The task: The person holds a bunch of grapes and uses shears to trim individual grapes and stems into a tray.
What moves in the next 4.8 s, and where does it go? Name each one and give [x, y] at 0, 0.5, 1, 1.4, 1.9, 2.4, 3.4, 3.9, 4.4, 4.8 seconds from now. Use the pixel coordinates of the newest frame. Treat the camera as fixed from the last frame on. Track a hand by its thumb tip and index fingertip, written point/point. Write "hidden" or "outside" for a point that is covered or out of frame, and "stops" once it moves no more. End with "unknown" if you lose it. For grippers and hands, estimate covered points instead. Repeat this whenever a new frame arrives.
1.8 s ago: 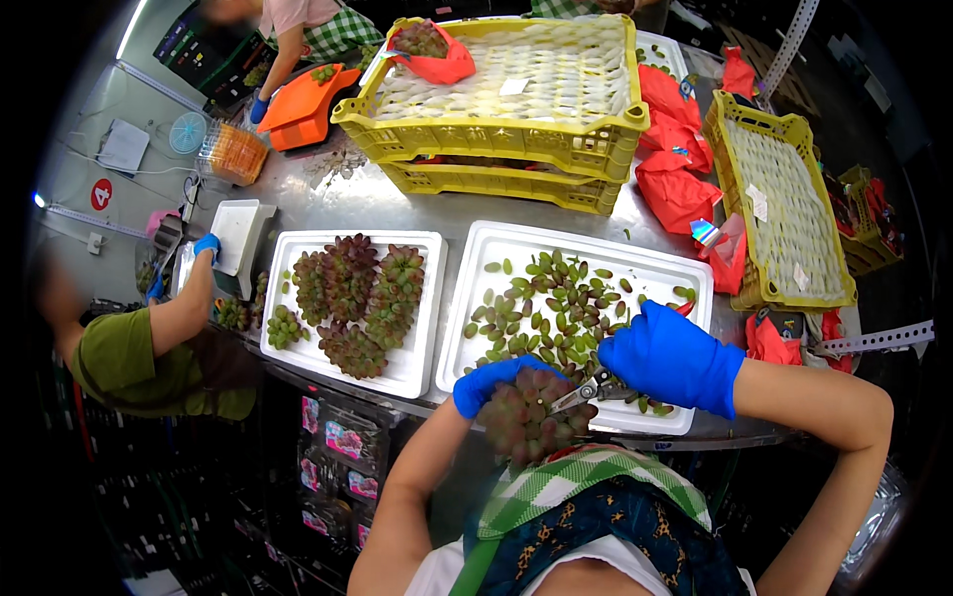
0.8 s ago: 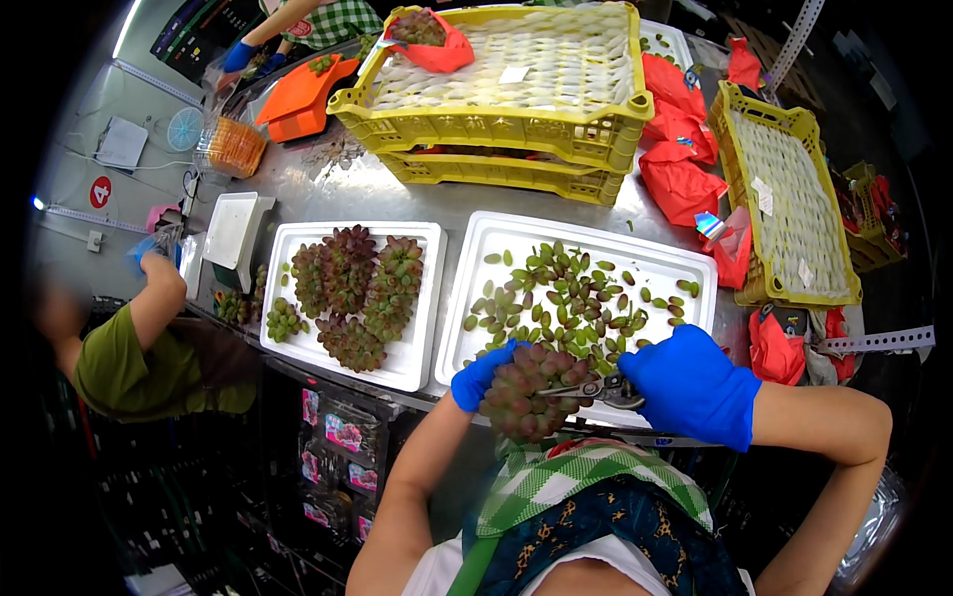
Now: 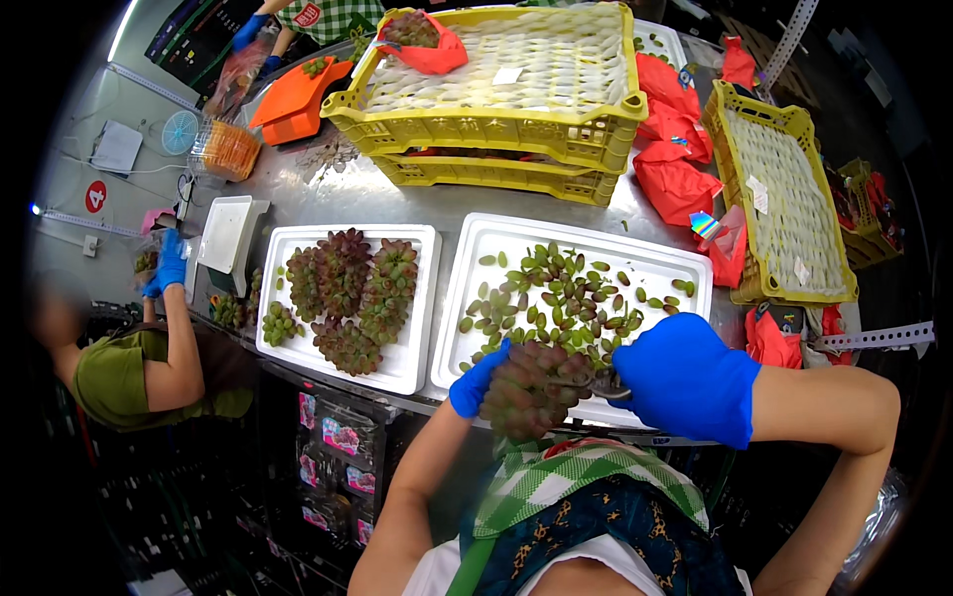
red-green grape bunch: [533, 389] [527, 378] [508, 358] [522, 364] [514, 388] [505, 391] [518, 359] [571, 340] [568, 335] [551, 334]
metal shears with red handle: [600, 386] [617, 355] [636, 350] [590, 349] [622, 355] [563, 326] [620, 331] [627, 323] [639, 322] [632, 337]
left hand: [532, 368]/[559, 359] [538, 361]/[562, 345] [511, 337]/[543, 321] [520, 341]/[555, 323] [488, 357]/[543, 344] [481, 354]/[520, 333] [506, 337]/[539, 314] [529, 321]/[549, 310] [505, 316]/[571, 302] [490, 320]/[559, 297]
right hand: [628, 402]/[639, 383] [635, 378]/[644, 356] [628, 374]/[643, 360] [561, 375]/[586, 333] [588, 389]/[602, 338] [545, 358]/[560, 315] [588, 354]/[596, 322] [598, 351]/[599, 322] [611, 351]/[597, 324] [606, 367]/[618, 320]

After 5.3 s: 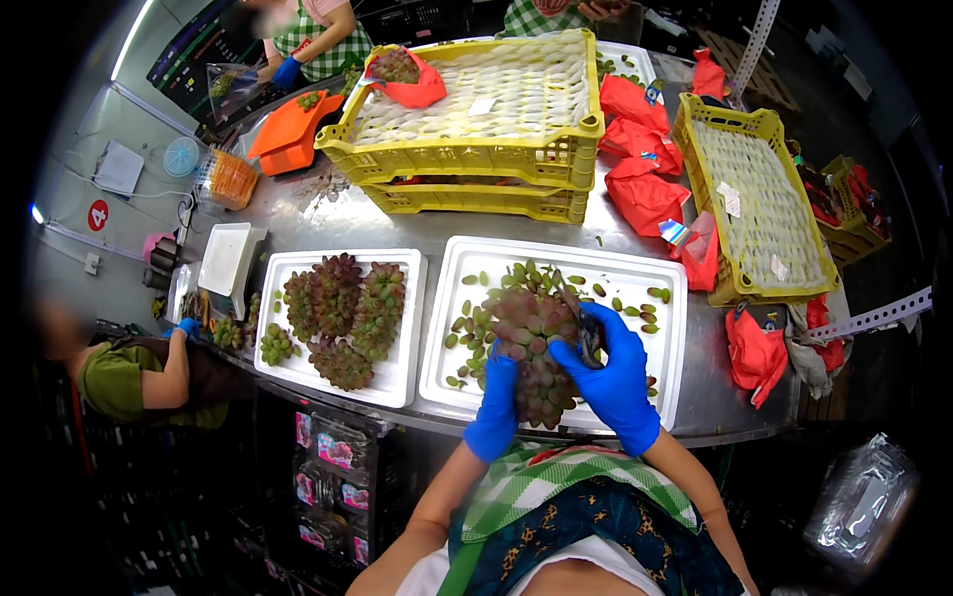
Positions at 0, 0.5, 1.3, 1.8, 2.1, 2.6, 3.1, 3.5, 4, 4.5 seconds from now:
red-green grape bunch: [536, 353] [549, 358] [574, 350] [537, 358] [532, 353] [523, 358] [528, 361] [529, 356] [526, 359] [534, 373]
metal shears with red handle: [582, 322] [604, 305] [627, 316] [600, 318] [545, 358] [610, 358] [593, 375] [585, 368] [586, 381] [533, 352]
left hand: [512, 351]/[531, 334] [521, 350]/[530, 330] [552, 371]/[532, 318] [489, 344]/[542, 330] [491, 347]/[529, 333] [478, 339]/[531, 321] [488, 350]/[528, 335] [484, 352]/[525, 338] [478, 355]/[526, 343] [497, 358]/[538, 351]
right hand: [558, 346]/[580, 310] [579, 331]/[604, 299] [615, 329]/[596, 317] [574, 345]/[588, 310] [551, 377]/[545, 329] [630, 378]/[617, 342] [629, 388]/[616, 362] [620, 378]/[612, 353] [616, 396]/[611, 375] [545, 371]/[539, 333]

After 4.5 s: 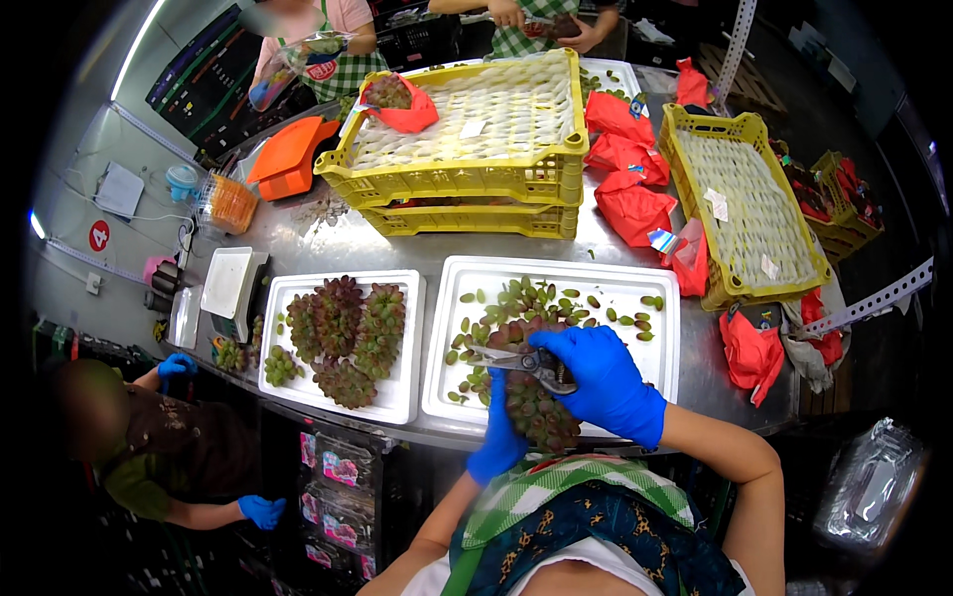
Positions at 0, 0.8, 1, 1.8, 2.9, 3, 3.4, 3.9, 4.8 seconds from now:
red-green grape bunch: [533, 383] [518, 375] [519, 376] [522, 379] [524, 378] [524, 378] [528, 380] [534, 382] [507, 361]
metal shears with red handle: [530, 361] [585, 369] [584, 369] [581, 372] [584, 391] [583, 391] [583, 391] [600, 397] [598, 362]
left hand: [497, 370]/[536, 362] [472, 361]/[527, 339] [475, 361]/[528, 343] stops
right hand: [543, 379]/[534, 342] [614, 386]/[601, 360] [621, 383]/[608, 363] [619, 377]/[610, 367] [592, 409]/[615, 401] [590, 412]/[615, 405] [586, 416]/[600, 396] [598, 426]/[616, 418] [582, 393]/[582, 363]

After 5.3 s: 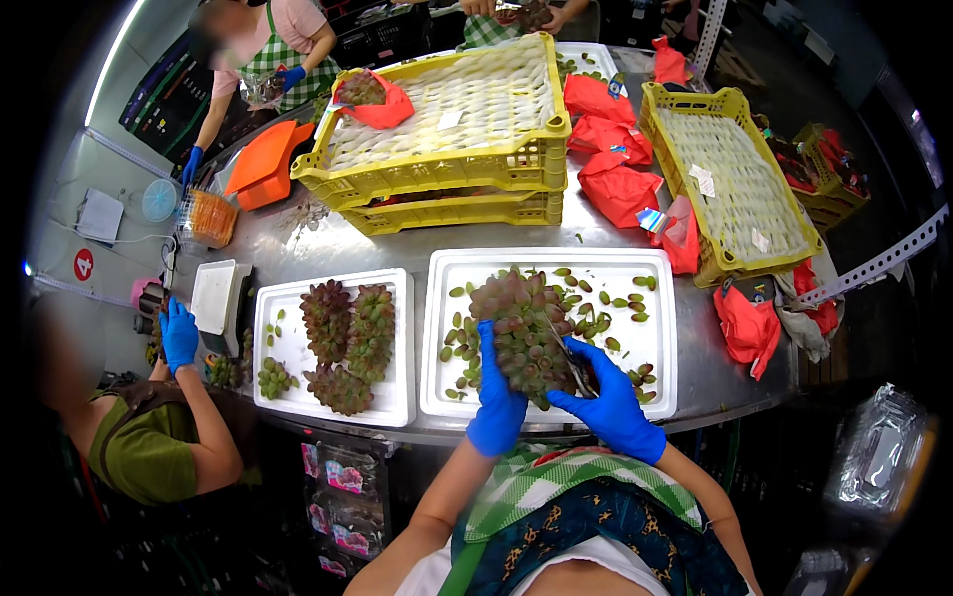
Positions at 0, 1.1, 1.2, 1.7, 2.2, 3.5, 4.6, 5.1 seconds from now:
red-green grape bunch: [523, 332] [569, 337] [571, 336] [558, 346] [505, 342] [502, 346] [487, 354] [534, 349]
metal shears with red handle: [572, 364] [617, 332] [618, 338] [612, 330] [625, 375] [596, 385] [616, 358] [594, 327]
left hand: [487, 326]/[524, 304] [584, 398]/[514, 313] [594, 405]/[520, 322] [504, 358]/[526, 328] [470, 361]/[502, 333] [477, 375]/[485, 338] [434, 377]/[483, 330] [509, 364]/[510, 333]
right hand: [550, 399]/[570, 341] [611, 344]/[585, 328] [612, 344]/[584, 329] [605, 352]/[578, 333] [622, 387]/[598, 387] [624, 407]/[623, 363] [629, 388]/[638, 344] [570, 368]/[577, 319]

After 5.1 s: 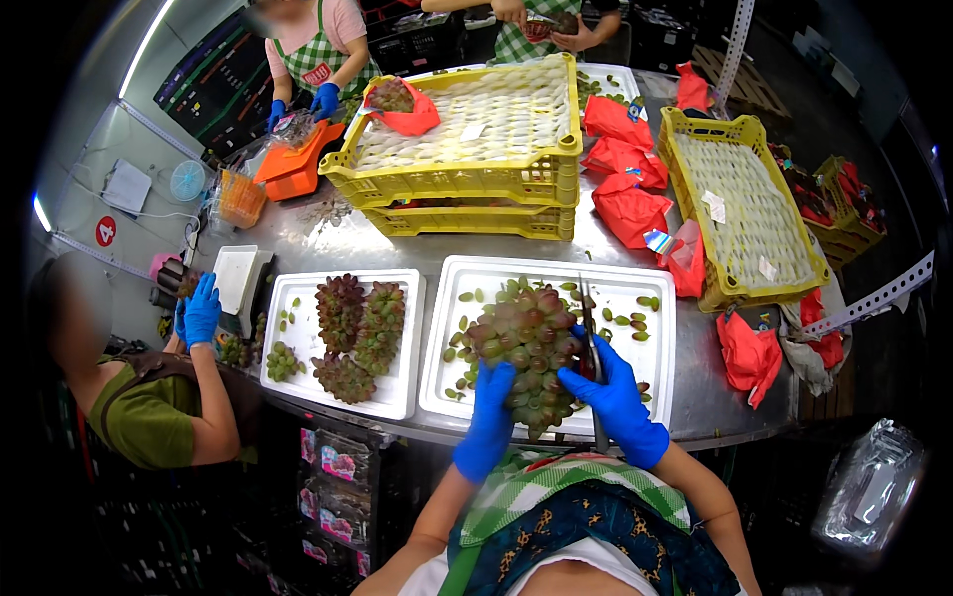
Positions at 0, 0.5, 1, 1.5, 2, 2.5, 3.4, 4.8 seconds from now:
red-green grape bunch: [530, 353] [565, 349] [551, 355] [492, 360] [480, 360] [489, 346] [404, 341] [304, 323]
metal shears with red handle: [590, 337] [617, 337] [608, 334] [609, 339] [560, 365] [568, 351] [507, 340] [531, 320]
left hand: [505, 365]/[510, 337] [526, 358]/[501, 309] [502, 356]/[521, 332] [445, 362]/[481, 326] [463, 364]/[452, 325] [456, 355]/[437, 308] [362, 347]/[369, 323] [423, 353]/[411, 330]
right hand: [562, 374]/[574, 328] [607, 353]/[580, 341] [594, 360]/[573, 343] [572, 376]/[574, 329] [523, 411]/[523, 358] [523, 391]/[527, 344] [459, 377]/[448, 332] [506, 327]/[508, 289]

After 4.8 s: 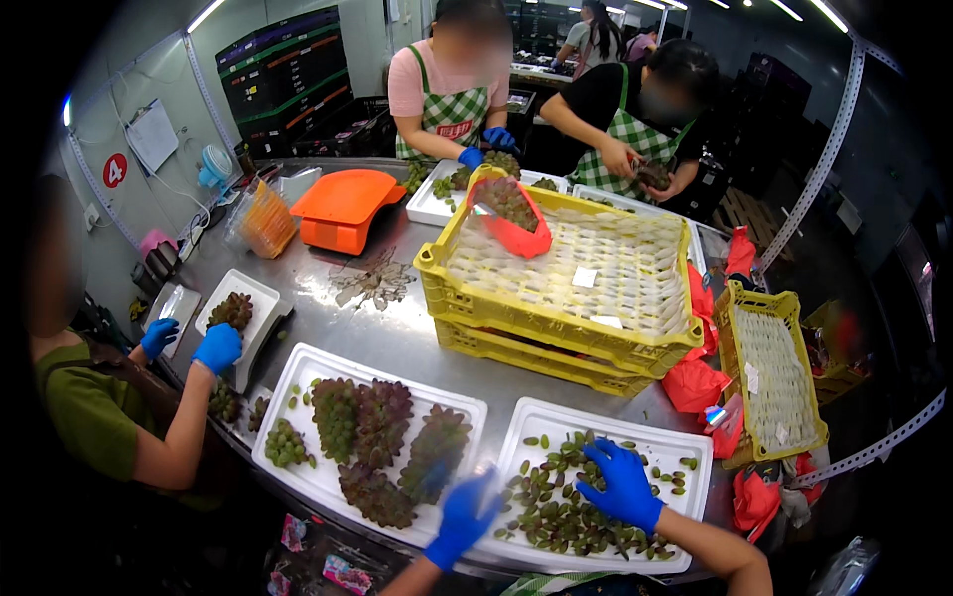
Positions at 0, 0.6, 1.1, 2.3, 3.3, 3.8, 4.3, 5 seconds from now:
metal shears with red handle: [590, 471] [610, 504] [610, 504] [610, 504] [610, 504] [610, 504] [610, 504] hidden
red paper grape bag: [515, 231] [500, 223] [568, 318] [640, 511] [702, 405] stops
dark purple grape bunch: [503, 201] [502, 199] hidden hidden [627, 464] [607, 463] [646, 466] [619, 529]
left hand: [490, 496]/[483, 472] [523, 519]/[522, 510] [520, 512]/[517, 499] [616, 513]/[614, 497] [598, 526]/[597, 510] [597, 485]/[572, 461] [614, 472]/[598, 439] [602, 520]/[613, 492]
right hand: [582, 483]/[591, 448] [503, 242]/[530, 194] [627, 335]/[598, 331] [665, 516]/[656, 495] [682, 430]/[681, 415] [620, 479]/[612, 427] [651, 479]/[643, 435] [643, 539]/[652, 505]

